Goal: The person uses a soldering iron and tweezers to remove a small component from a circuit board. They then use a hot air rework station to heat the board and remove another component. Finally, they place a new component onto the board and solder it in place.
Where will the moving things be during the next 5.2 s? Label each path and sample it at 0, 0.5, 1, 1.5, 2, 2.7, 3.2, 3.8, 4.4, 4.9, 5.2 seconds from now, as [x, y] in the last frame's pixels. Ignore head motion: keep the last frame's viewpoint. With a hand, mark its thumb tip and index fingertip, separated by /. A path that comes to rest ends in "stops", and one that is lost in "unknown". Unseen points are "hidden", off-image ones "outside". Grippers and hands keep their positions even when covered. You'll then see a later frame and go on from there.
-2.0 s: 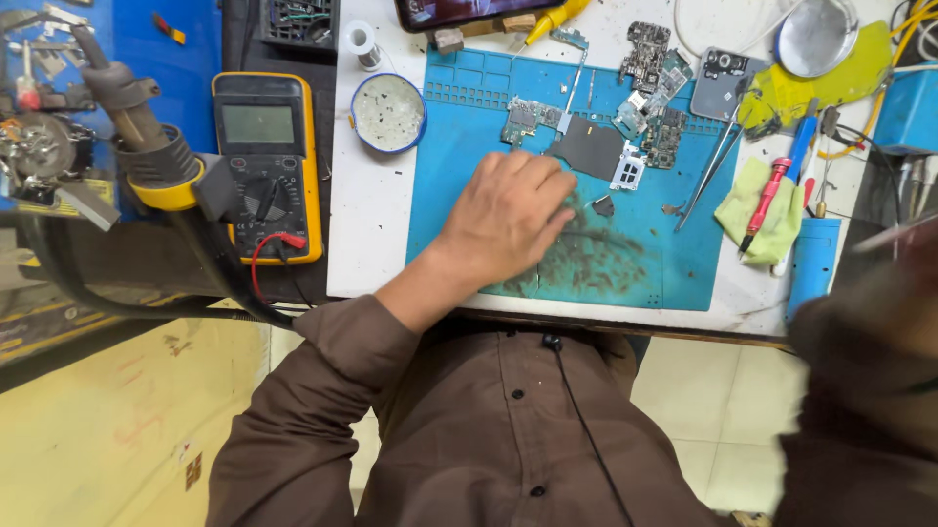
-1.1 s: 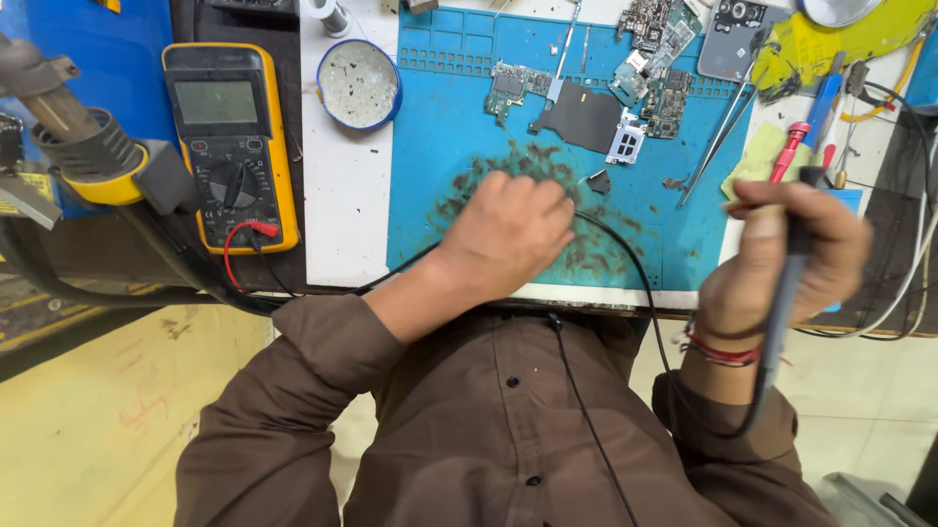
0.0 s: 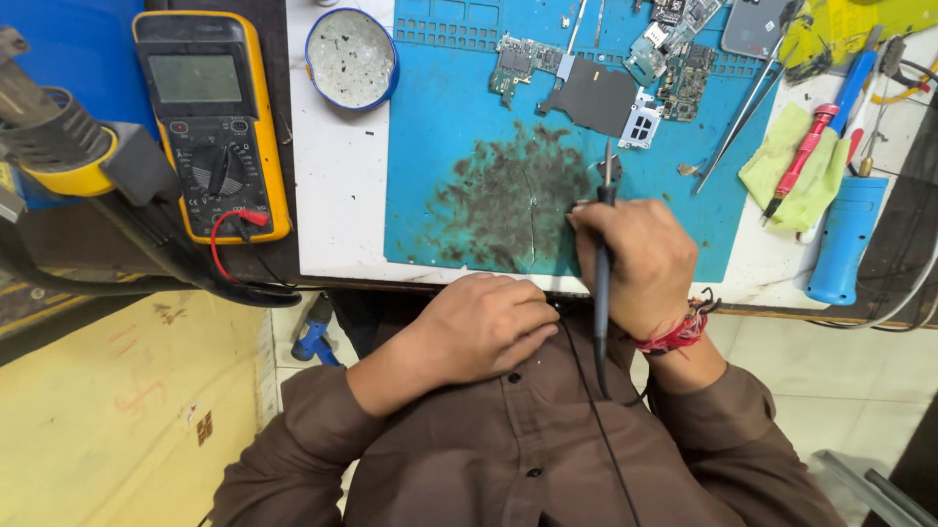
soldering iron with dark grey handle: [602, 261] [617, 257] [645, 252] [611, 252] [611, 242] [601, 237] [742, 202] [838, 234] [668, 314] [563, 229] [558, 229]
metal tweezers: [742, 119] [742, 119] [742, 119] [742, 119] [742, 119] [742, 119] [742, 119] [794, 127] [550, 263] [252, 130] [276, 81]
left hand: [550, 336]/[545, 324] [554, 336]/[553, 324] [551, 333]/[547, 320] [553, 333]/[550, 320] [547, 327]/[545, 315] [518, 257]/[515, 243] [535, 285]/[532, 280] outside [515, 248]/[529, 218] [318, 118]/[300, 91] [331, 70]/[311, 47]
right hand: [579, 224]/[582, 211] [577, 222]/[592, 211] [607, 212]/[620, 206] [583, 220]/[587, 210] [585, 202]/[591, 189] [565, 195]/[581, 179] [701, 155]/[748, 149] [856, 162]/[887, 174] [593, 274]/[644, 262] [542, 183]/[544, 172] [524, 185]/[532, 171]

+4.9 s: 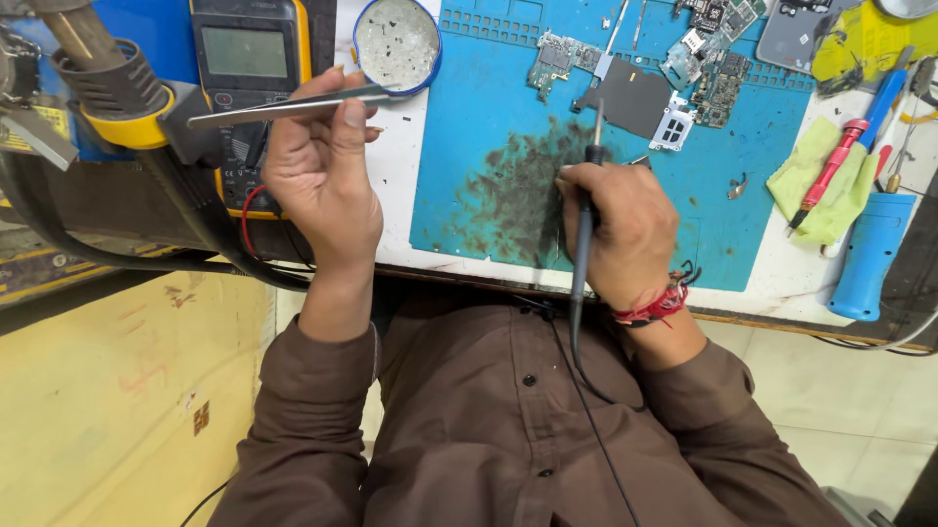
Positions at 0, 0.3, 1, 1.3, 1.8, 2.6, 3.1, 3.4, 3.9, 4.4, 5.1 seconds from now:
soldering iron with dark grey handle: [585, 231] [580, 230] [605, 226] [624, 222] [619, 221] [621, 221] [618, 220] [621, 224] [673, 265] [654, 255] [655, 254]
metal tweezers: [293, 107] [319, 63] [330, 63] [336, 59] [336, 60] [331, 61] [339, 56] [325, 82] [480, 180] [479, 179] [493, 218]
left hand: [354, 104]/[339, 76] [370, 59]/[353, 35] [379, 47]/[367, 34] [383, 41]/[368, 26] [384, 38]/[372, 23] [376, 33]/[363, 21] [386, 31]/[374, 17] [390, 67]/[380, 54] [515, 182]/[513, 175] [516, 181]/[514, 174] [525, 208]/[519, 196]
right hand: [566, 185]/[569, 173] [548, 185]/[559, 171] [569, 186]/[587, 164] [589, 194]/[625, 145] [583, 191]/[618, 144] [585, 193]/[619, 146] [583, 192]/[617, 147] [586, 189]/[621, 150] [608, 218]/[609, 207] [589, 215]/[595, 203] [596, 215]/[605, 200]

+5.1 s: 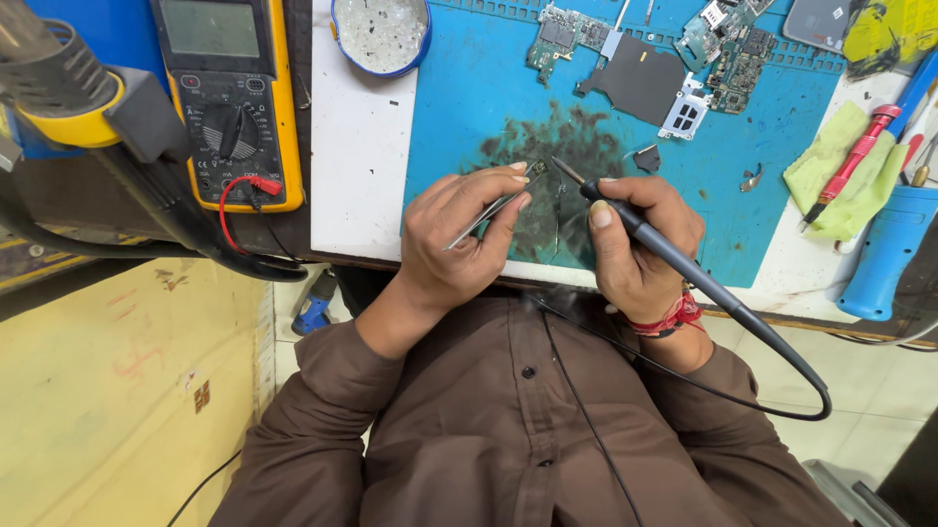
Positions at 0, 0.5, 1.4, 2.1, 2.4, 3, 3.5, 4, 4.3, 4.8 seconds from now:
metal tweezers: [488, 212] [480, 199] [483, 211] [482, 209] [474, 202] [469, 189] stops
left hand: [523, 196]/[517, 183] [517, 188]/[512, 178] [518, 198]/[513, 186] [518, 198]/[514, 184] [514, 197]/[509, 181] [508, 188]/[507, 169] stops
right hand: [599, 203]/[609, 187] [601, 203]/[611, 187] [599, 203]/[610, 187] [602, 209]/[613, 196] [599, 210]/[611, 197] [594, 211]/[603, 199] [602, 208]/[611, 200] [592, 213]/[605, 205] stops

